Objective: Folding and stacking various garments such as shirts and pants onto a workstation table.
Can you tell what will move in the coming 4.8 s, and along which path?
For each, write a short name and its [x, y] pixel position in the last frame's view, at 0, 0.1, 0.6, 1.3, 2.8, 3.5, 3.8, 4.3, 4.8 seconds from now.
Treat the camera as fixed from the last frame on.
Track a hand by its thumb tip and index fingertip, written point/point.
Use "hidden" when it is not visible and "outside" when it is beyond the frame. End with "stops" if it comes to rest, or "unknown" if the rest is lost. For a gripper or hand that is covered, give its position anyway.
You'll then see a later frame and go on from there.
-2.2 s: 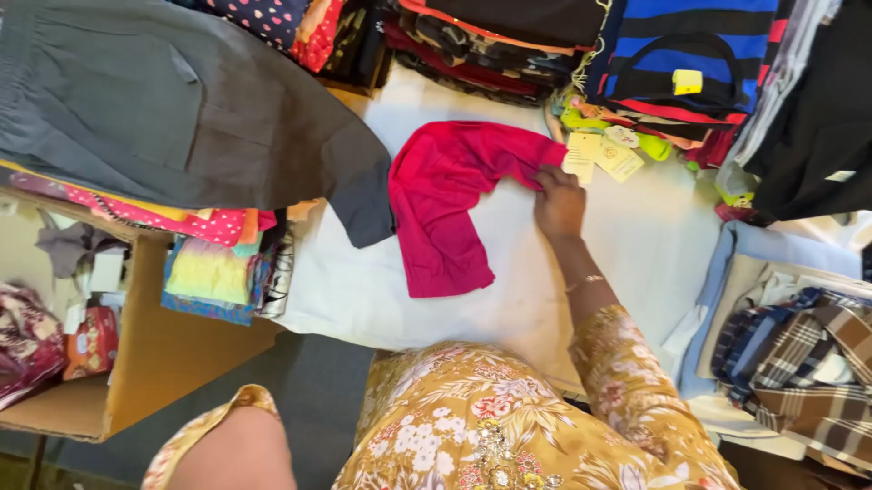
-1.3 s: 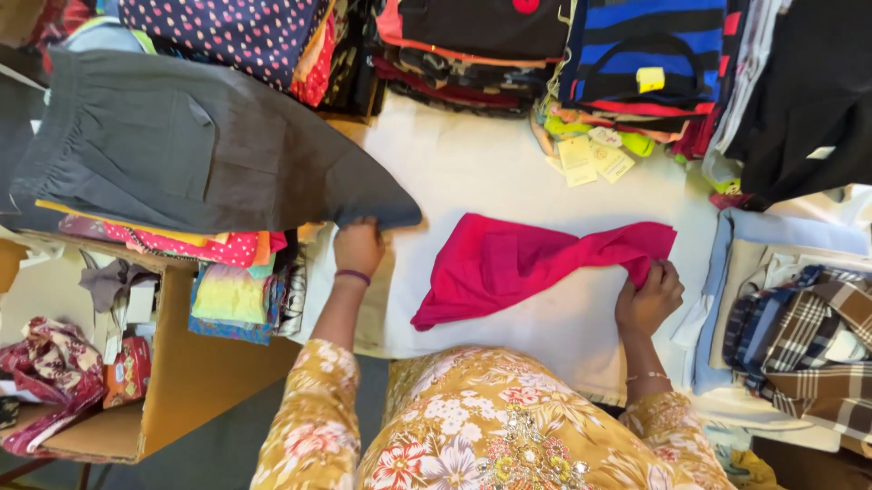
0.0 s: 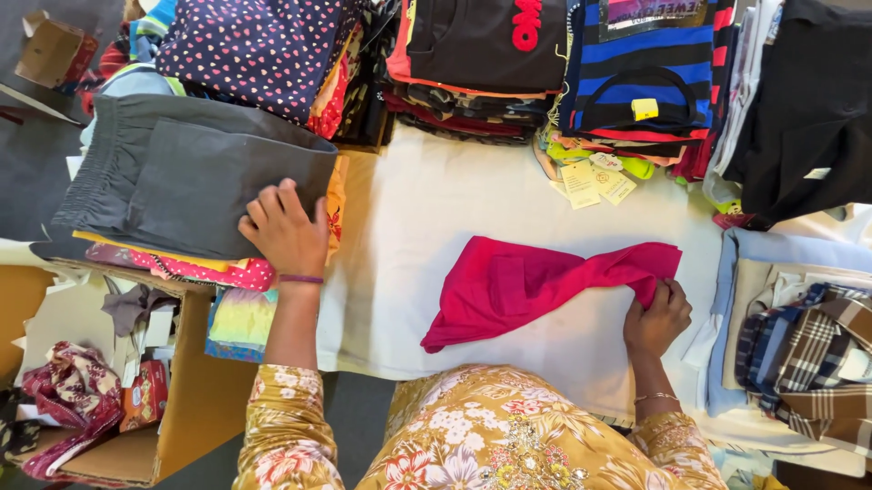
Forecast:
dark gray cargo pants: [202, 177] [198, 178] [190, 180] [140, 169] [150, 182] [167, 182] [155, 185] [168, 184] [168, 184]
left hand: [321, 200]/[291, 186] [322, 196]/[284, 180] [297, 184]/[288, 185] [47, 160]/[82, 141] [217, 136]/[146, 111] [232, 147]/[156, 115] [214, 139]/[145, 115] [294, 189]/[250, 160] [433, 326]/[434, 288]
right hand: [640, 298]/[655, 280] [640, 296]/[655, 279] [639, 296]/[655, 278] [644, 296]/[658, 281] [637, 298]/[655, 284] [633, 296]/[655, 283] [634, 296]/[657, 282] [639, 293]/[659, 278] [699, 283]/[704, 277]

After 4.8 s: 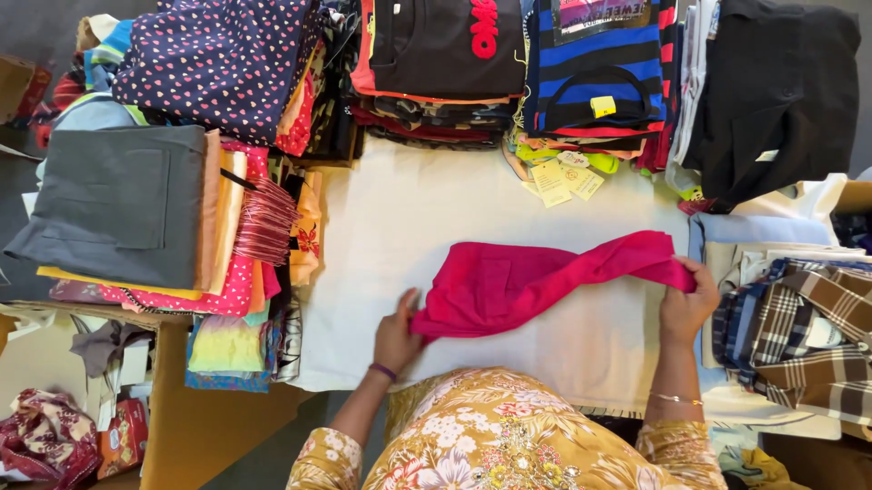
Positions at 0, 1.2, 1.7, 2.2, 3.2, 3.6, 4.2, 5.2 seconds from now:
magenta cargo pants: [538, 279] [495, 258] [501, 241] [505, 250] [493, 226] stops
dark gray cargo pants: [116, 204] [116, 204] [116, 204] [347, 292] [485, 279] [501, 292] [513, 287] [498, 259]
left hand: [421, 331]/[419, 292] [377, 269]/[362, 268] [340, 249]/[329, 242] [381, 271]/[374, 256] [470, 350]/[484, 328] [410, 298]/[378, 283] [421, 322]/[402, 308] [419, 311]/[414, 284]
right hand: [671, 265]/[675, 258] [616, 226]/[632, 217] [661, 248]/[663, 244] [619, 252]/[632, 251] [550, 290]/[548, 278] [583, 314]/[581, 294] [625, 278]/[626, 256] [555, 283]/[558, 259]

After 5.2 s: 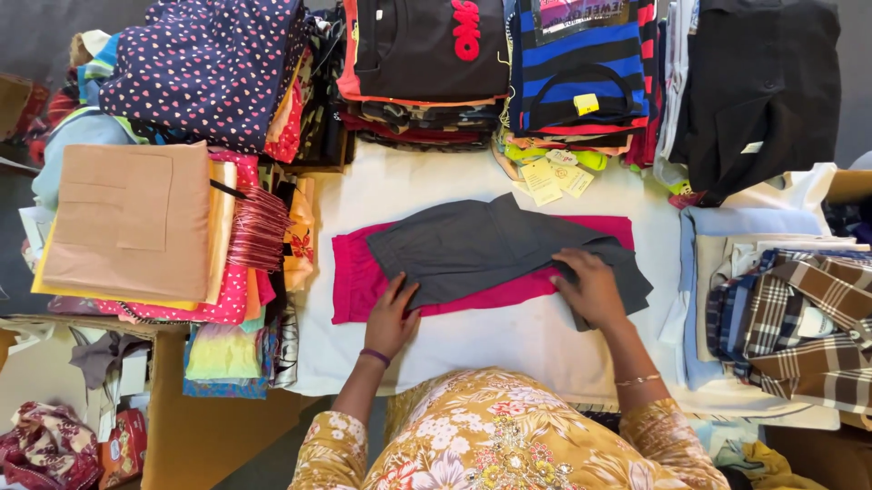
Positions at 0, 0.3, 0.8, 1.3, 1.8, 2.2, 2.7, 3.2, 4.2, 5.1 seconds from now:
dark gray cargo pants: [501, 252] [503, 254] [478, 290] [481, 346] [465, 260] [477, 258] [532, 257] [464, 267] [546, 269] [553, 295]
left hand: [418, 311]/[412, 284] [412, 306]/[414, 284] [345, 275]/[339, 266] [315, 261]/[309, 249] [330, 280]/[307, 263] [335, 281]/[332, 255] [381, 290]/[371, 255] [381, 285]/[377, 265] [503, 289]/[491, 237] [432, 293]/[424, 261]
right hand: [553, 279]/[556, 256] [513, 280]/[514, 246] [523, 294]/[530, 263] [611, 303]/[613, 282] [597, 262]/[614, 244] [592, 258]/[592, 257] [660, 244]/[658, 231] [501, 269]/[499, 236] [506, 275]/[507, 245] [562, 277]/[549, 263]

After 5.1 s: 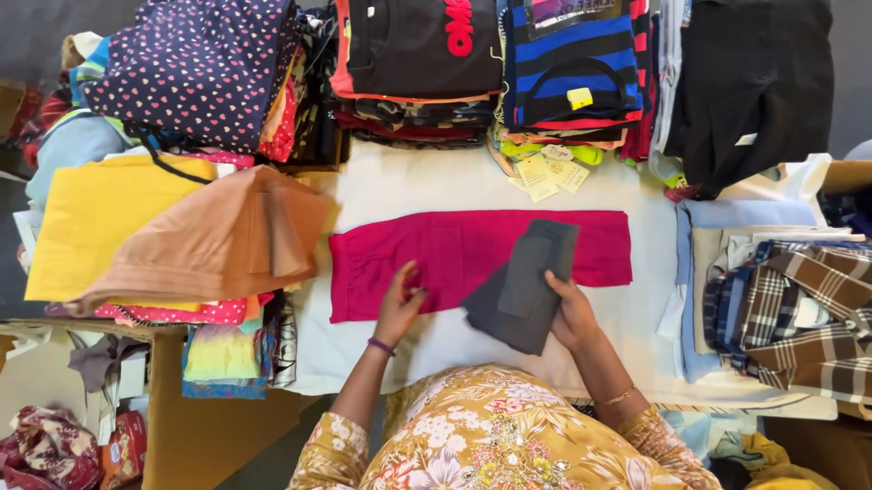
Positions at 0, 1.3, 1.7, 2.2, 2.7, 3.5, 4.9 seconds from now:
dark gray cargo pants: [525, 289] [576, 285] stops
tan cargo pants: [218, 242] [250, 245] [332, 253] [437, 361] [502, 307] [478, 283] [444, 277]
left hand: [422, 292]/[413, 261] [199, 282]/[156, 249] [345, 304]/[329, 272] [373, 434]/[385, 393] [327, 265]/[334, 256] [403, 273]/[397, 250] [382, 285]/[400, 279]
right hand: [550, 273]/[537, 260] [611, 273]/[649, 246] [507, 280]/[521, 237] [487, 328]/[477, 310] [629, 293]/[626, 283] [600, 272]/[600, 246] [498, 269]/[500, 240]

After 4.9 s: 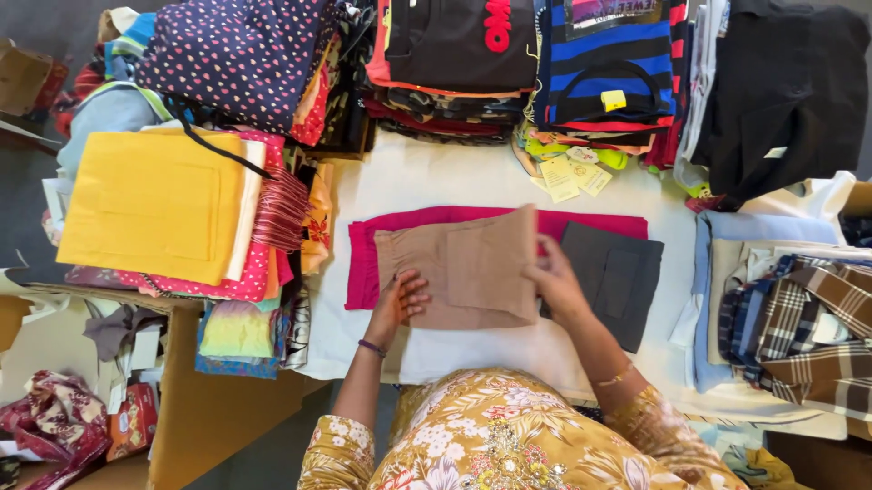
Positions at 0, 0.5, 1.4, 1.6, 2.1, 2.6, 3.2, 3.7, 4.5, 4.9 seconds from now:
magenta cargo pants: [490, 215] [490, 215] [490, 215] [490, 215] [490, 215] [490, 215] [490, 215] [490, 215] [494, 273] [450, 297]
dark gray cargo pants: [608, 283] [608, 283] [436, 267] [415, 272] [423, 274] [510, 294] [698, 192] [733, 170] [713, 206] [713, 206]
tan cargo pants: [461, 272] [428, 279] [401, 277] [473, 235] [470, 236] hidden hidden hidden hidden hidden
left hand: [399, 276]/[415, 272] [403, 283]/[405, 277] [412, 288]/[413, 275] [389, 275]/[407, 270] [405, 284]/[408, 269] [489, 319]/[501, 278] [595, 250]/[592, 208] [436, 270]/[423, 244] [358, 291]/[358, 275] [313, 316]/[313, 291]
right hand: [518, 268]/[521, 239] [559, 276]/[586, 248] [475, 278]/[479, 233] [447, 278]/[450, 248] [460, 283]/[478, 258] [539, 300]/[509, 292] [674, 229]/[709, 210] [678, 214]/[704, 186] [538, 297]/[524, 296] [592, 272]/[562, 260]

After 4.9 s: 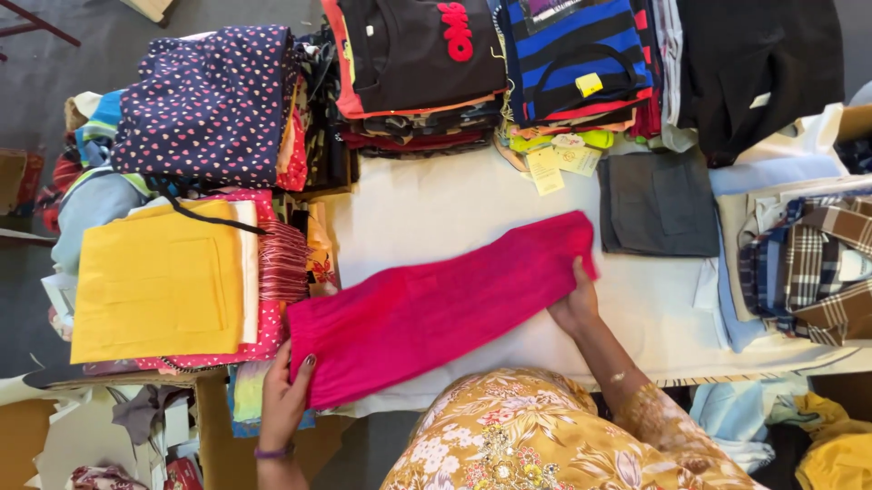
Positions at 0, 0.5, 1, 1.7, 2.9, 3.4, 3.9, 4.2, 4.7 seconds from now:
magenta cargo pants: [443, 310] [510, 255] [513, 260] [455, 272] [462, 278] [452, 277] [456, 277] [483, 259] [662, 194]
left hand: [313, 357]/[309, 331] [355, 299]/[346, 276] [373, 270]/[371, 251] [459, 289]/[449, 262] [404, 275]/[419, 269] [418, 293]/[413, 282] [426, 284]/[422, 280] [461, 278]/[457, 260] [611, 220]/[610, 199]
right hand: [581, 256]/[550, 249] [676, 232]/[641, 210] [670, 234]/[640, 217] [522, 280]/[535, 247] [517, 271]/[511, 254] [476, 306]/[472, 271] [487, 276]/[490, 256] [526, 278]/[517, 249] [694, 236]/[704, 215]

